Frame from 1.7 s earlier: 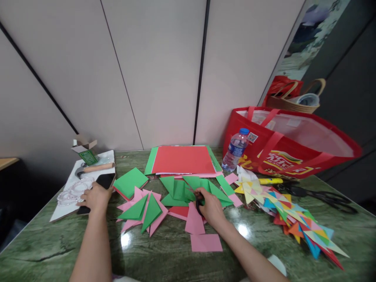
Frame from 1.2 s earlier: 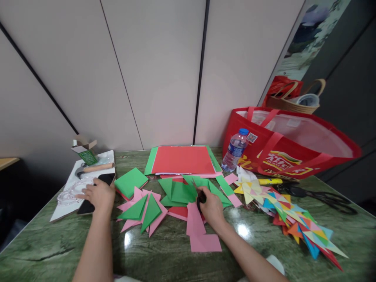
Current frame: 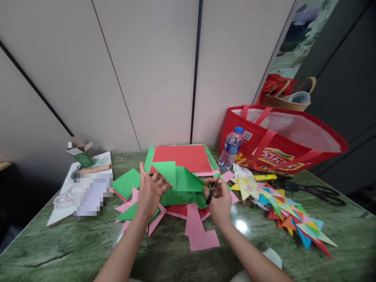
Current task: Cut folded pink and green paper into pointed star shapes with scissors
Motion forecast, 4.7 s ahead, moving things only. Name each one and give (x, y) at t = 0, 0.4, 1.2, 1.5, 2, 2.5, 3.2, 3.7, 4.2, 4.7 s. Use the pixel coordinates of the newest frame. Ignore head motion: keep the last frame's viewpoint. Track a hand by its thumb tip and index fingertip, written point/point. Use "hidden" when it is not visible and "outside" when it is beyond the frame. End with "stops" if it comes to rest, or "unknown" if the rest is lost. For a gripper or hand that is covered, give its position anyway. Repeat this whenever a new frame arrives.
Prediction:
black-handled scissors: (211, 191) (203, 199) (187, 219) (188, 218) (189, 219) (189, 220) (188, 218) stops
left hand: (150, 171)/(149, 160) (168, 180)/(167, 170) (172, 184)/(169, 171) (178, 189)/(175, 175) stops
right hand: (205, 187)/(209, 182) (197, 193)/(199, 186) (175, 235)/(174, 218) (175, 229)/(176, 216) (175, 231)/(177, 215) (174, 234)/(176, 214) (174, 229)/(177, 216) (175, 228)/(178, 218) (175, 223)/(179, 219) (174, 222)/(178, 221)

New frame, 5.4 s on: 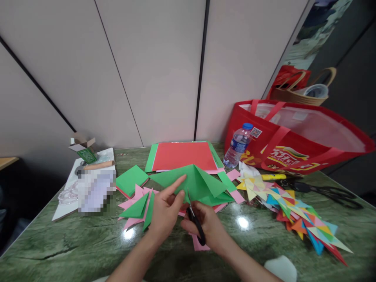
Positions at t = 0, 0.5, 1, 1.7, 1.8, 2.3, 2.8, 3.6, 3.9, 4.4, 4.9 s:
folded green paper: (191, 183) (191, 182) (192, 183) (194, 185) (194, 186) (195, 185) (195, 186) (189, 186) (188, 186) (178, 184) (178, 187)
left hand: (185, 192)/(183, 177) (184, 191)/(182, 177) (186, 193)/(184, 178) (189, 195)/(188, 180) (189, 195)/(189, 180) (187, 195)/(186, 180) (189, 195)/(186, 180) (183, 190)/(178, 172) (178, 188)/(177, 174) (171, 184)/(170, 170) (174, 186)/(175, 173)
right hand: (178, 228)/(185, 218) (176, 226)/(182, 216) (177, 224)/(189, 216) (177, 223)/(192, 217) (177, 223)/(193, 217) (178, 220)/(191, 218) (178, 218)/(191, 217) (178, 217)/(191, 216) (179, 220)/(190, 218) (180, 224)/(183, 220) (184, 234)/(180, 193)

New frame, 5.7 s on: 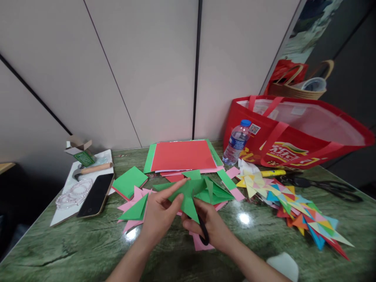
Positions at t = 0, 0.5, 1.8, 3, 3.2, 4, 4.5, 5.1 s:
black-handled scissors: (201, 224) (202, 226) (202, 227) (203, 228) (203, 228) (194, 213) (214, 191) (211, 195)
folded green paper: (186, 195) (187, 195) (186, 196) (187, 196) (187, 196) (166, 199) (145, 209) (145, 209)
left hand: (182, 196)/(183, 179) (185, 196)/(185, 179) (187, 198)/(188, 181) (191, 199)/(194, 182) (191, 199)/(195, 182) (169, 191)/(174, 177) (166, 185)/(167, 184) (183, 200)/(184, 198)
right hand: (181, 230)/(184, 214) (181, 229)/(183, 210) (180, 222)/(187, 216) (179, 220)/(188, 212) (180, 222)/(191, 216) (180, 222)/(186, 219) (204, 186)/(207, 182) (202, 187)/(206, 184)

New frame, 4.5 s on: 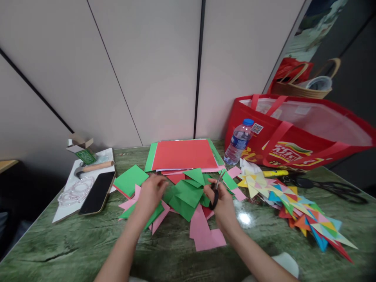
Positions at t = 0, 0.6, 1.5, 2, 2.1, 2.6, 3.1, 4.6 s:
black-handled scissors: (215, 190) (213, 194) (207, 199) (192, 220) (192, 220) (192, 218) (192, 217) (194, 213)
folded green paper: (187, 197) (186, 198) (176, 181) (176, 179) (177, 180) (177, 178) (178, 178) (182, 181)
left hand: (166, 184)/(168, 183) (183, 199)/(185, 197) (179, 185)/(180, 174) (180, 186)/(176, 172) (182, 188)/(178, 174) (182, 188)/(176, 173) (182, 189)/(176, 174) (187, 192)/(182, 176)
right hand: (205, 185)/(209, 182) (203, 186)/(207, 183) (192, 198)/(196, 192) (178, 235)/(179, 215) (178, 235)/(179, 215) (180, 233)/(180, 213) (178, 227)/(179, 213) (179, 221)/(189, 213)

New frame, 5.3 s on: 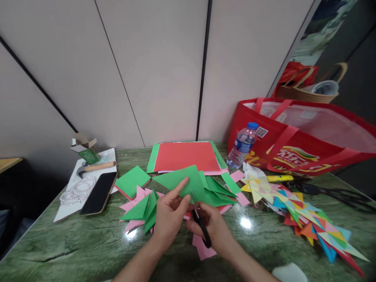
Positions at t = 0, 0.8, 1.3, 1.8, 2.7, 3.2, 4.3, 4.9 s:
folded green paper: (184, 183) (183, 184) (186, 187) (186, 187) (188, 190) (189, 190) (181, 190) (186, 191)
left hand: (191, 197)/(186, 179) (182, 190)/(182, 178) (187, 196)/(188, 184) (187, 196)/(186, 183) (192, 198)/(192, 184) (185, 193)/(187, 180) (180, 191)/(181, 180) (184, 194)/(183, 180)
right hand: (181, 228)/(192, 219) (182, 227)/(188, 216) (183, 231)/(191, 221) (183, 226)/(195, 220) (184, 220)/(191, 210) (184, 218)/(192, 211) (187, 231)/(184, 197) (188, 231)/(188, 222)

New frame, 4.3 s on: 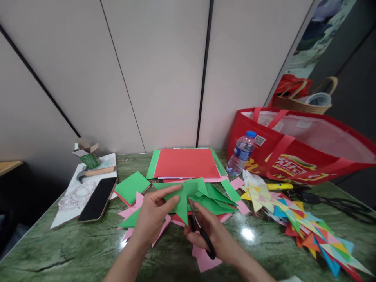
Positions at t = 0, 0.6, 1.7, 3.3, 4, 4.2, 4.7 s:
black-handled scissors: (197, 226) (202, 230) (209, 234) (210, 233) (236, 230) (239, 203) (215, 198)
folded green paper: (182, 197) (186, 197) (193, 205) (195, 207) (166, 230) (155, 226) (144, 240)
left hand: (180, 197)/(181, 186) (184, 200)/(184, 187) (194, 209)/(195, 193) (198, 212)/(201, 195) (163, 231)/(181, 213) (148, 226)/(168, 211) (162, 192)/(166, 189)
right hand: (188, 238)/(184, 204) (188, 239)/(188, 229) (186, 229)/(191, 219) (188, 224)/(195, 224) (215, 219)/(219, 210) (227, 197)/(230, 187) (213, 197)/(210, 190)

